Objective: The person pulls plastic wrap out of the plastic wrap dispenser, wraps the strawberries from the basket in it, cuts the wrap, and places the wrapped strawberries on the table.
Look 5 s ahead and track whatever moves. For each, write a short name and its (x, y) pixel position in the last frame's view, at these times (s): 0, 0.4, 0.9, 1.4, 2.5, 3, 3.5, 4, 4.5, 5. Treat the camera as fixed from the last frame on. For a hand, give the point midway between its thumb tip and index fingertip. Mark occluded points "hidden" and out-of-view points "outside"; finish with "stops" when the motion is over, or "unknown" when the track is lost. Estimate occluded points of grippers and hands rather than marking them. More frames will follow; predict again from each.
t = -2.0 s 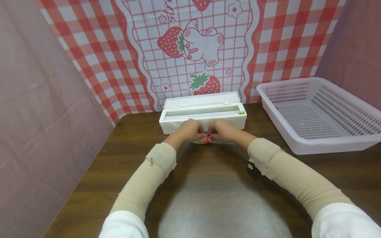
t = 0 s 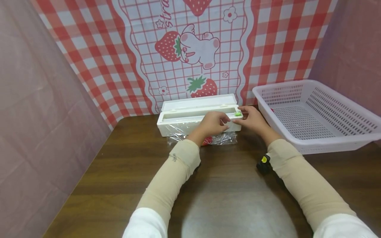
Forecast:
left hand: (232, 124) (234, 120) (241, 114) (243, 117) (237, 116) (236, 116) (231, 117) (228, 117) (226, 117) (224, 118)

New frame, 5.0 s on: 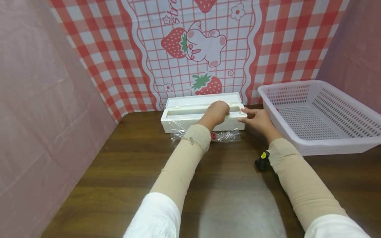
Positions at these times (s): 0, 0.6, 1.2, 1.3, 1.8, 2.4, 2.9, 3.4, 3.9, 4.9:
left hand: (228, 116) (226, 116) (217, 117) (216, 117) (210, 117) (207, 117) (203, 117) (199, 118) (194, 118) (186, 119)

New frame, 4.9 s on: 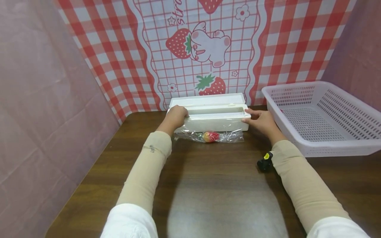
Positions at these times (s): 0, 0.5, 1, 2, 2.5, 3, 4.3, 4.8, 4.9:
left hand: (190, 119) (188, 119) (187, 119) (186, 119) (185, 119) (183, 118) (176, 119) stops

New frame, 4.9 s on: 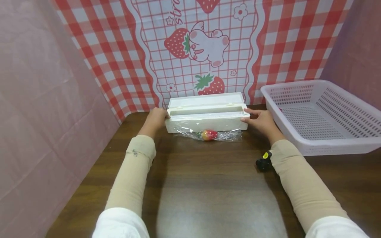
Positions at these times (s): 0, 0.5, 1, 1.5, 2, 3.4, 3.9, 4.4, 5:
red strawberry: (210, 135) (210, 135) (212, 135) (213, 139) (214, 145) (212, 145) (212, 143) (212, 141) (212, 145)
clear plastic wrap sheet: (209, 132) (209, 132) (217, 134) (218, 137) (218, 141) (211, 141) (210, 142) (211, 141) (212, 147)
left hand: (172, 119) (177, 117) (212, 138) (213, 141) (215, 147) (209, 144) (209, 139) (210, 140) (210, 145)
right hand: (246, 114) (246, 113) (246, 113) (246, 114) (240, 114) (219, 141) (215, 139) (217, 141) (219, 145)

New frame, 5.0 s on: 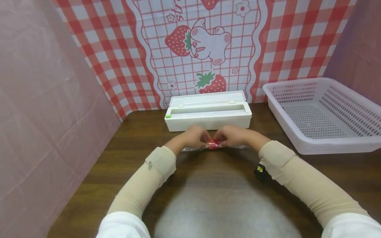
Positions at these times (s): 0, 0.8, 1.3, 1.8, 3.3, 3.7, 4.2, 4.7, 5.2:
red strawberry: (213, 144) (217, 147) (216, 145) (220, 140) (224, 132) (225, 132) (225, 130) stops
clear plastic wrap sheet: (213, 145) (223, 146) (223, 144) (223, 140) (225, 132) (226, 132) (222, 130) (218, 127) (218, 127)
left hand: (212, 144) (221, 146) (219, 146) (223, 142) (232, 133) (231, 133) (225, 127) (210, 123) (212, 120)
right hand: (220, 144) (234, 141) (236, 139) (232, 138) (230, 130) (233, 128) (235, 127) (237, 124) (235, 124)

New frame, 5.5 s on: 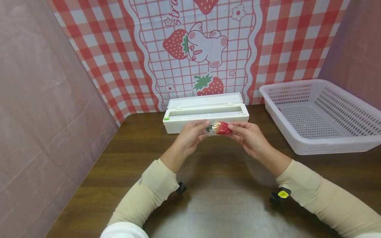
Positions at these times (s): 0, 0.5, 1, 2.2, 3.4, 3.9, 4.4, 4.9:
red strawberry: (221, 128) (220, 129) (220, 130) (218, 133) (193, 130) (175, 131) (164, 132) (152, 135)
clear plastic wrap sheet: (216, 128) (216, 129) (216, 130) (216, 133) (192, 130) (174, 131) (164, 132) (151, 135)
left hand: (213, 122) (216, 124) (215, 124) (220, 132) (197, 131) (178, 131) (167, 132) (154, 135)
right hand: (231, 125) (231, 126) (232, 126) (230, 128) (231, 131) (232, 136) (232, 139) (234, 140)

